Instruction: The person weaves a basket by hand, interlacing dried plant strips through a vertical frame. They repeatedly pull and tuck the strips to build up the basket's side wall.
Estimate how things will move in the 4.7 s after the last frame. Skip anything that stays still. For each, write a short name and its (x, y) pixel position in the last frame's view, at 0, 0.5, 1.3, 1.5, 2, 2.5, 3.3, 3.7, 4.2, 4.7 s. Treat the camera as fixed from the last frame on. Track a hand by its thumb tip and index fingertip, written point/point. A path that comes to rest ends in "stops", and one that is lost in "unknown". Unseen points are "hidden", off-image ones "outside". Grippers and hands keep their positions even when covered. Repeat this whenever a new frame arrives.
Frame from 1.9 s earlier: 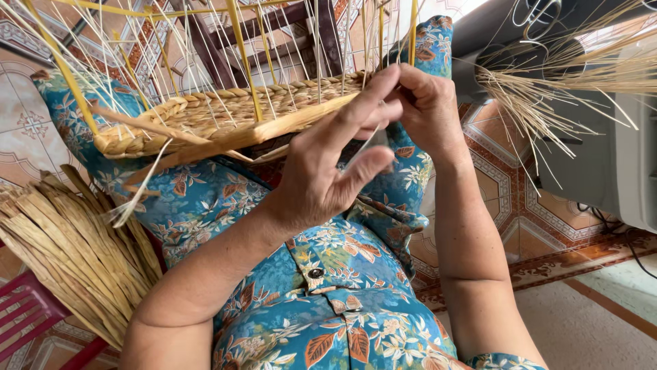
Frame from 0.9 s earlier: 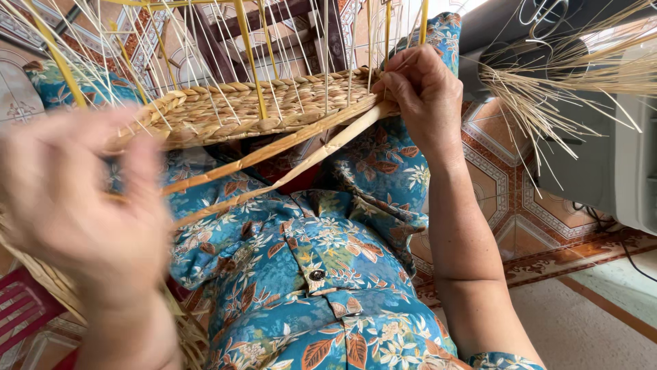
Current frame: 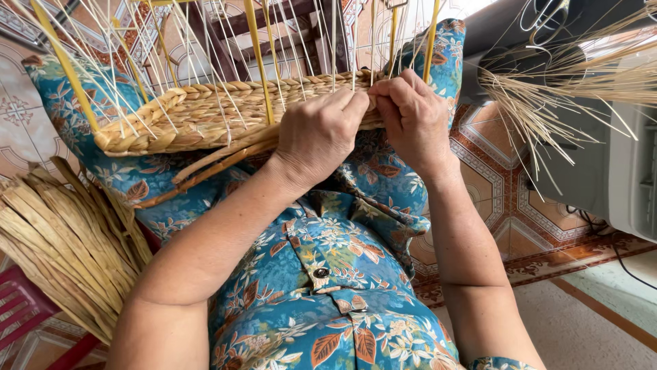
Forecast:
woven basket with wire frame: (257, 95) (259, 94) (260, 91) (262, 92) (261, 92) (263, 93) (271, 90) stops
pale dried plant strip: (241, 145) (201, 65) (337, 108) (208, 105) (177, 104) (202, 117) (172, 108) (216, 127) (264, 69) (394, 28)
thin orange-brown plant strip: (216, 170) (213, 167) (205, 196) (209, 195) (200, 127) (245, 70) (131, 104) (168, 108) (185, 113) (180, 113)
left hand: (357, 100)/(354, 108) (387, 112)/(370, 111) (326, 115)/(315, 97) (345, 135)/(338, 99) (360, 106)/(341, 88) (353, 59)/(360, 78) (302, 137)/(285, 114) (312, 146)/(312, 133) (253, 196)/(235, 174) (361, 49)/(354, 64)
right hand: (376, 94)/(378, 91) (380, 85)/(388, 82) (378, 92)/(380, 92) (381, 76)/(383, 72) (363, 91)/(364, 85) (373, 84)/(373, 83) (365, 86)/(370, 88) (368, 104)/(363, 85) (347, 100)/(351, 89) (367, 79)/(366, 72)

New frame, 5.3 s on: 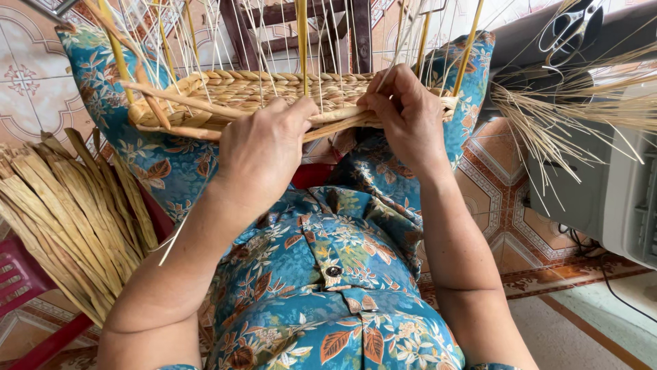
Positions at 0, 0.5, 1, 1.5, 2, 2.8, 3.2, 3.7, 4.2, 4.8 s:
pale dried plant strip: (221, 110) (218, 102) (244, 95) (247, 77) (271, 199) (251, 245) (246, 128) (325, 50) (256, 125) (284, 68)
thin orange-brown plant strip: (195, 133) (178, 137) (264, 32) (330, 24) (365, 26) (215, 135) (124, 166) (190, 177) (270, 157) (213, 91)
left hand: (308, 118)/(309, 105) (298, 120)/(302, 111) (313, 172)/(309, 176) (288, 102)/(308, 100) (368, 124)/(359, 99) (342, 162)/(331, 111) (310, 81)/(323, 94) (344, 117)/(343, 113) (266, 132)/(262, 117) (311, 127)/(293, 106)
right hand: (370, 91)/(376, 92) (365, 116)/(362, 90) (362, 98)/(369, 92) (370, 97)/(373, 94) (371, 91)/(370, 86) (361, 88)/(361, 83) (338, 106)/(337, 92) (348, 89)/(345, 88) (339, 95)/(338, 94) (318, 108)/(322, 96)

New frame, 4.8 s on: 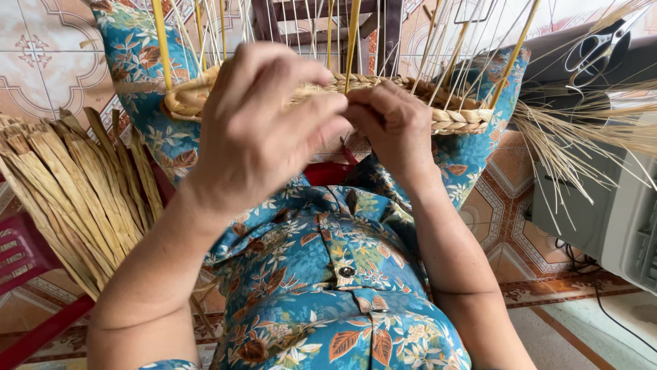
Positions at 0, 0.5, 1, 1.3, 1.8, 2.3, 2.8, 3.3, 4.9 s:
pale dried plant strip: (315, 65) (344, 18) (336, 70) (315, 131) (274, 135) (233, 139) (339, 56) (242, 114) (267, 119)
thin orange-brown plant strip: (242, 82) (189, 4) (230, 160) (316, 58) (202, 120) (167, 124) (160, 126) (176, 204) (248, 176)
left hand: (349, 131)/(333, 108) (338, 84)/(349, 52) (328, 91)/(330, 80) (268, 130)/(268, 126) (186, 126)/(181, 126) (324, 130)/(325, 110) (345, 105)/(332, 101) (306, 130)/(305, 118) unknown
right hand: (346, 109)/(351, 97) (360, 92)/(366, 82) (355, 97)/(351, 86) (374, 93)/(367, 73) (354, 108)/(361, 82) (360, 113)/(356, 87) (353, 102)/(355, 101) (343, 116)/(340, 107) (374, 112)/(369, 97)

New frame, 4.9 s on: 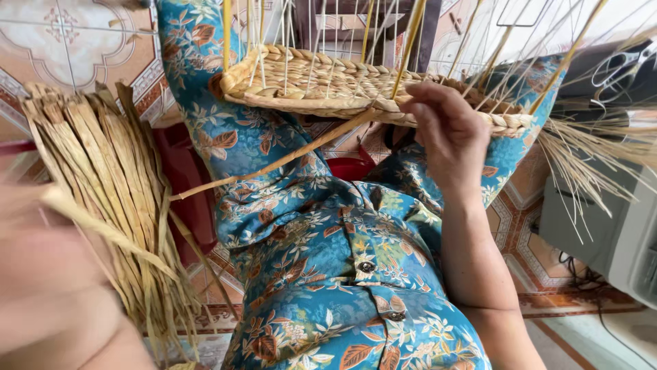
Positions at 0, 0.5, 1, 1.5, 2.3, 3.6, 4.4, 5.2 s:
pale dried plant strip: (303, 104) (270, 88) (266, 87) (288, 84) (260, 74) hidden hidden (306, 128)
thin orange-brown plant strip: (277, 162) (236, 164) (231, 166) (230, 163) (359, 32) (178, 85) (187, 96) (144, 165)
wide tan plant strip: hidden (188, 201) (182, 200) (185, 199) (278, 142) (124, 136) (285, 21) (142, 139)
right hand: (416, 105)/(413, 89) (389, 108)/(398, 110) (378, 127)/(385, 124) (375, 72)/(380, 73) (363, 88)/(366, 82) (335, 101)/(334, 80) (344, 74)/(344, 69) (333, 78)/(339, 77)

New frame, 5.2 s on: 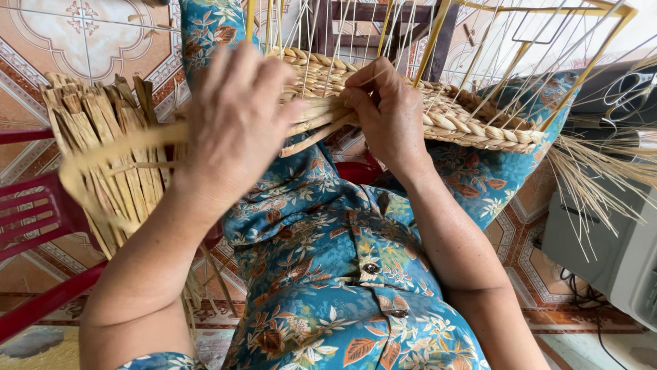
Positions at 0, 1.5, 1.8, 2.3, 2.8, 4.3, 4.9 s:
thin orange-brown plant strip: (154, 164) (197, 71) (198, 79) (172, 58) (191, 64) hidden (300, 29)
wide tan plant strip: (154, 139) (171, 180) (160, 188) (146, 97) (274, 31) (165, 86) (162, 78)
left hand: (305, 113)/(286, 87) (297, 101)/(283, 74) (296, 121)/(287, 82) (293, 120)/(287, 81) (304, 74)/(309, 76) (284, 102)/(281, 80) (287, 76)/(278, 83)
right hand: (348, 88)/(355, 87) (330, 92)/(329, 83) (333, 81)/(335, 77) (310, 109)/(309, 83) (316, 83)/(324, 81) (305, 94)/(310, 69) (305, 74)/(309, 66)

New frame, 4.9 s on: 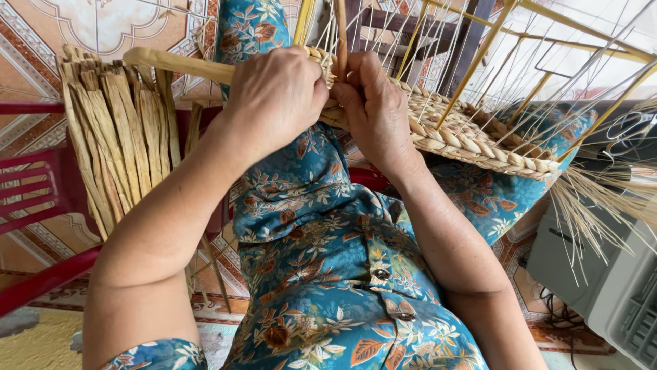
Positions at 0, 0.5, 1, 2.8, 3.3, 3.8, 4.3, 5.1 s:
thin orange-brown plant strip: (341, 36) (265, 30) (280, 92) (295, 46) (265, 23) (266, 26) (244, 42) hidden
wide tan plant strip: (195, 67) (184, 88) (271, 112) (237, 102) (181, 94) (197, 104) (200, 119) (289, 41)
tapered olive-tan plant strip: hidden hidden hidden hidden (148, 102) (173, 91) (174, 96) (148, 45)
left hand: (317, 80)/(307, 85) (333, 89)/(327, 81) (256, 92)/(251, 94) unknown
right hand: (339, 80)/(344, 74) (335, 74)/(333, 80) (329, 75)/(333, 72) (358, 84)/(359, 62) (351, 109)/(357, 107) (346, 108)/(352, 107) (343, 68)/(346, 69) (317, 77)/(325, 78)

